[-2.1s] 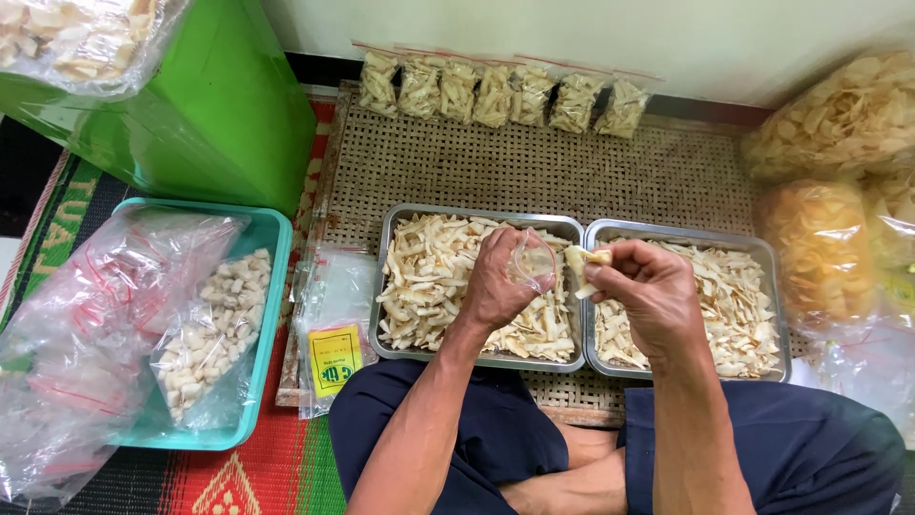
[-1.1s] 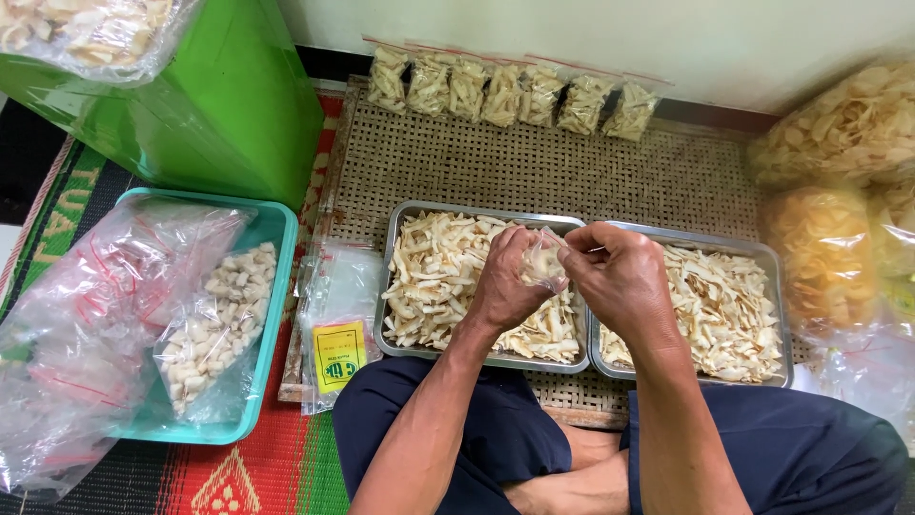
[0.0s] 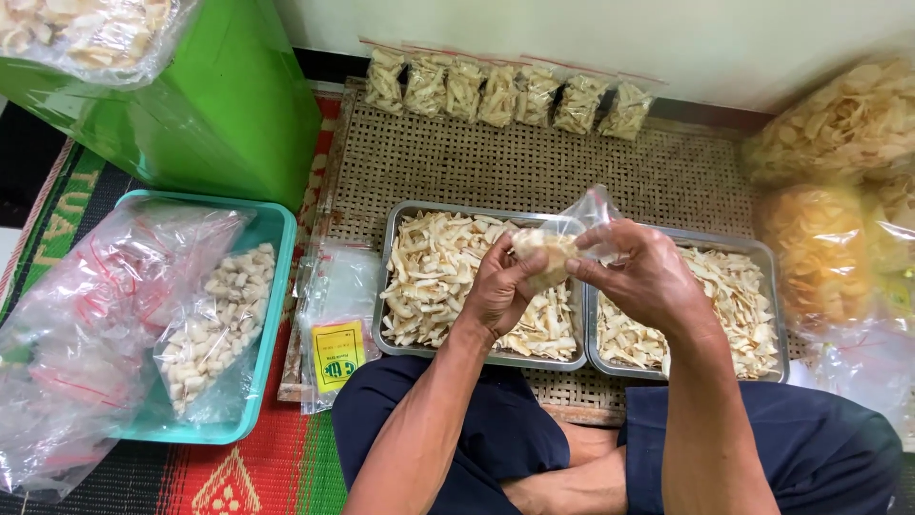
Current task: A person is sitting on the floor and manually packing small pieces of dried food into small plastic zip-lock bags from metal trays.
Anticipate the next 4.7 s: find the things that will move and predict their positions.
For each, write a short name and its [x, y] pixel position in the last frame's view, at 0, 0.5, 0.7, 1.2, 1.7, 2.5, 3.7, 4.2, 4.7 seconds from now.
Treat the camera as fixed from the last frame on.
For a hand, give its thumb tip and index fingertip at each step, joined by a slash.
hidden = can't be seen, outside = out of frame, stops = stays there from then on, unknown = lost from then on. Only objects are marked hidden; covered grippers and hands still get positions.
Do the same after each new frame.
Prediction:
small clear zip-lock bag of chips: [558, 246] [563, 253] [561, 275] [554, 301] [557, 312] [556, 317] [502, 313] [523, 327] [499, 309]
left hand: [542, 254]/[532, 233] [582, 292]/[545, 217] [581, 296]/[569, 259] [573, 313]/[565, 291] [575, 344]/[568, 309] [558, 335]/[550, 287] [524, 327]/[508, 298] [535, 340]/[523, 309] [514, 313]/[498, 294]
right hand: [565, 263]/[575, 255] [588, 253]/[574, 256] [571, 288]/[562, 257] [575, 309]/[567, 305] [575, 312]/[571, 312] [584, 322]/[574, 316] [578, 308]/[576, 289] [571, 318]/[547, 314] [547, 343]/[540, 329]

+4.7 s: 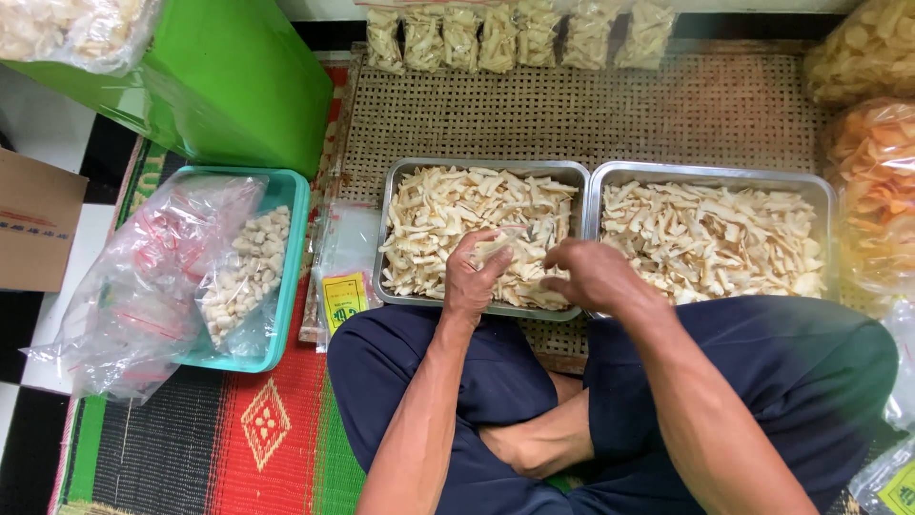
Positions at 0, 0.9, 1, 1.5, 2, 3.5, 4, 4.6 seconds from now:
small clear zip-lock bag of chips: [499, 250] [495, 249] [497, 248] [508, 255] [519, 261] [508, 253] [513, 251] [513, 258]
thin dried chip strip: hidden [558, 244] [549, 234] [526, 250] [547, 247] hidden hidden hidden
thin dried chip strip: hidden hidden hidden hidden hidden hidden [545, 239] [518, 243]
left hand: [512, 252]/[499, 236] [517, 258]/[502, 238] [518, 259]/[504, 240] [522, 268]/[512, 248] [526, 277]/[517, 255] [522, 260]/[510, 242] [524, 263]/[515, 246] [536, 276]/[528, 250]
right hand: [552, 282]/[548, 269] [558, 256]/[558, 247] [551, 244]/[555, 236] [537, 250]/[540, 256] [564, 251]/[557, 256] [545, 278]/[547, 276] [564, 240]/[553, 232] [525, 249]/[520, 241]

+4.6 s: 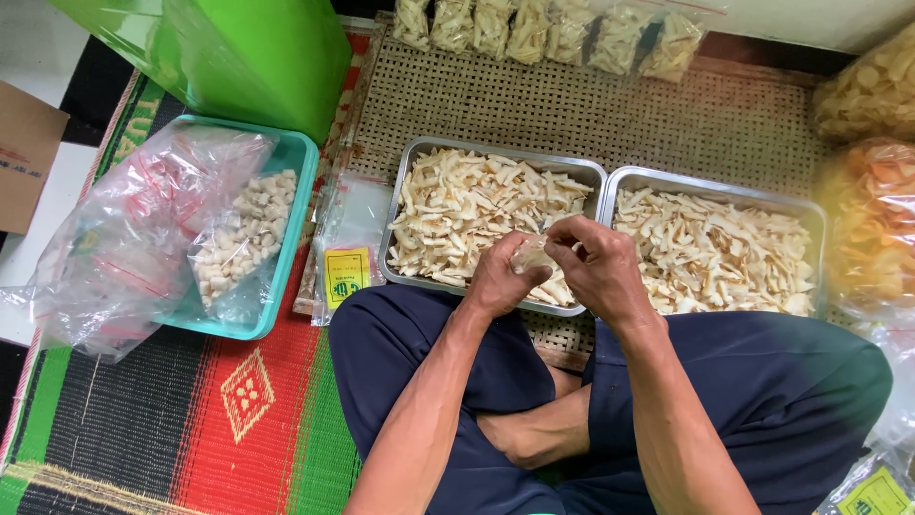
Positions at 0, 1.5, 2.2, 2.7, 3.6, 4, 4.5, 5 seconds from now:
small clear zip-lock bag of chips: [533, 255] [553, 263] [552, 262] [512, 225] [528, 241] [529, 243] [524, 250] [530, 254]
pale dried chip piece: hidden hidden hidden hidden [588, 223] [554, 222] hidden hidden
left hand: [551, 275]/[544, 249] [569, 285]/[556, 261] [574, 284]/[566, 241] [530, 237]/[500, 213] [549, 254]/[531, 231] [552, 260]/[534, 241] [552, 265]/[537, 244] [559, 270]/[541, 249]
right hand: [551, 246]/[547, 238] [569, 256]/[574, 266] [577, 272]/[579, 281] [560, 274]/[561, 260] [576, 230]/[580, 228] [549, 227]/[547, 224] [540, 252]/[542, 251] [539, 257]/[533, 243]

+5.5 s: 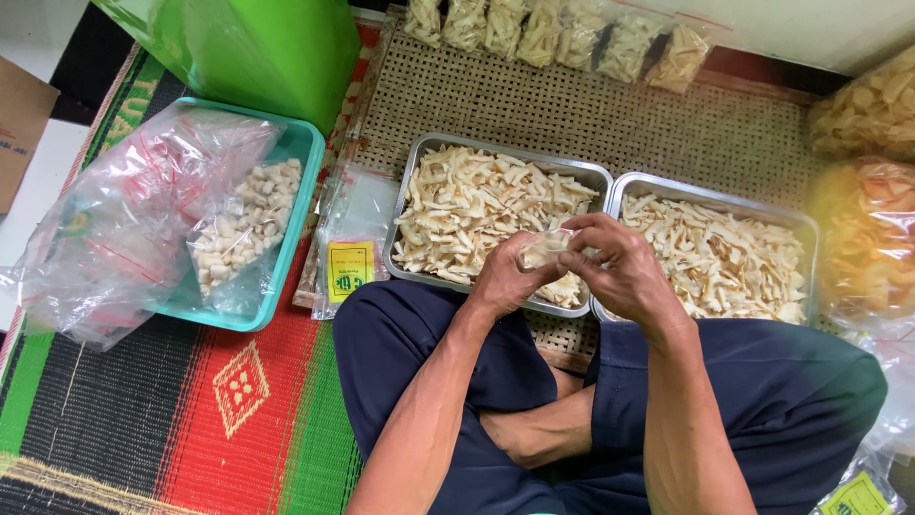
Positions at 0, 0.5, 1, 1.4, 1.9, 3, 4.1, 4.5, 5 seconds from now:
small clear zip-lock bag of chips: [545, 250] [526, 240] [515, 239] [515, 238] [526, 238] [532, 238] [550, 230] [534, 234] [503, 229]
small dried chip sliver: hidden hidden hidden [567, 256] [580, 214] hidden hidden hidden hidden
left hand: [577, 268]/[555, 254] [563, 264]/[523, 209] [556, 249]/[513, 220] [556, 248]/[515, 219] [563, 258]/[528, 225] [559, 250]/[530, 213] [543, 239]/[520, 213] [573, 257]/[532, 214] [554, 237]/[505, 206]
right hand: [556, 254]/[568, 260] [532, 247]/[533, 250] [539, 276]/[543, 245] [553, 265]/[553, 257] [575, 211]/[585, 206] [543, 244]/[542, 252] [566, 241]/[566, 246] [560, 225]/[558, 210] [531, 275]/[539, 262]

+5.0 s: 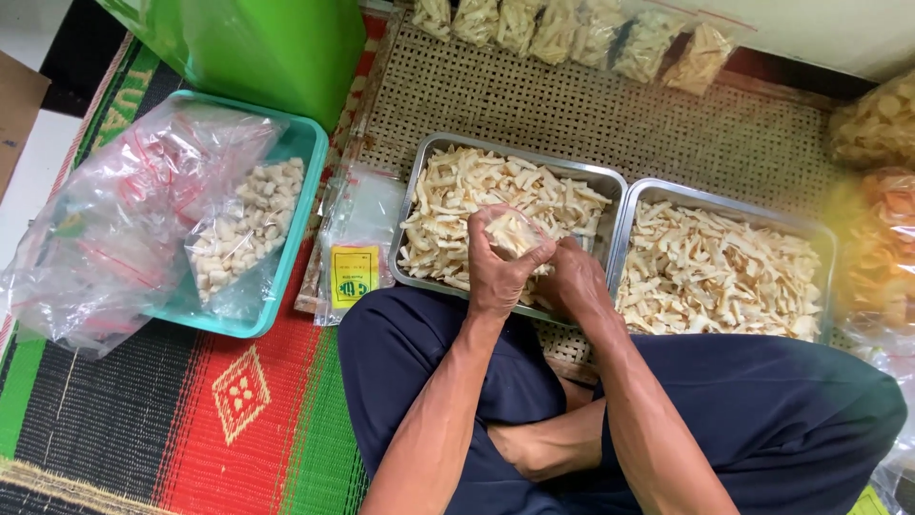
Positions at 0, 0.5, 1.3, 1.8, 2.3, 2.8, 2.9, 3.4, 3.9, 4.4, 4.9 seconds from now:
small clear zip-lock bag of chips: [515, 235] [535, 239] [550, 242] [546, 249] [552, 249] [571, 250] [572, 247] [567, 250] [570, 263] [582, 269] [592, 276]
pale dried chip piece: hidden [580, 251] [579, 226] [556, 235] hidden hidden hidden hidden hidden hidden hidden
left hand: [568, 245]/[516, 211] [573, 255]/[533, 219] [578, 264]/[550, 221] [582, 265]/[556, 225] [586, 264]/[557, 224] [582, 287]/[557, 243] [584, 287]/[556, 243] [587, 292]/[570, 255] [584, 296]/[577, 260] [600, 307]/[588, 262] [592, 286]/[595, 265]
right hand: [539, 279]/[546, 266] [581, 262]/[584, 260] [572, 241]/[580, 238] [565, 235]/[563, 234] [566, 242]/[567, 255] [592, 261]/[587, 247] [594, 258]/[601, 239] [585, 250]/[591, 238] [585, 255]/[578, 241] [613, 264]/[604, 254] [604, 273]/[604, 253]

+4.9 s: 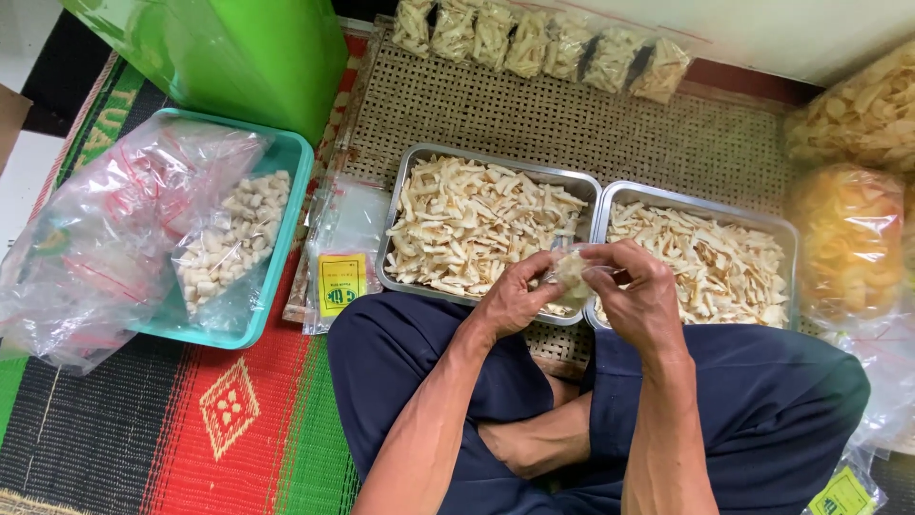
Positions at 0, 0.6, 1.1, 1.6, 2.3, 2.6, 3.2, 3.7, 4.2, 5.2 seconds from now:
small clear zip-lock bag of chips: [570, 276] [559, 272] [558, 277] [555, 280] [541, 231] [504, 209] [516, 213] [536, 230] [540, 228] [510, 207]
left hand: [571, 286]/[573, 266] [551, 252]/[556, 257] [573, 279]/[567, 260] [578, 307]/[563, 235] [575, 255]/[546, 209] [542, 223]/[508, 187] [550, 226]/[518, 187] [557, 249]/[541, 209] [560, 251]/[542, 216] [547, 218]/[508, 182]
right hand: [581, 273]/[580, 254] [572, 288]/[585, 285] [568, 275]/[581, 280] [549, 273]/[557, 275] [606, 261]/[609, 247] [544, 296]/[548, 262] [528, 286]/[528, 280] [597, 227]/[616, 220] [563, 215]/[554, 205] [516, 273]/[530, 260]

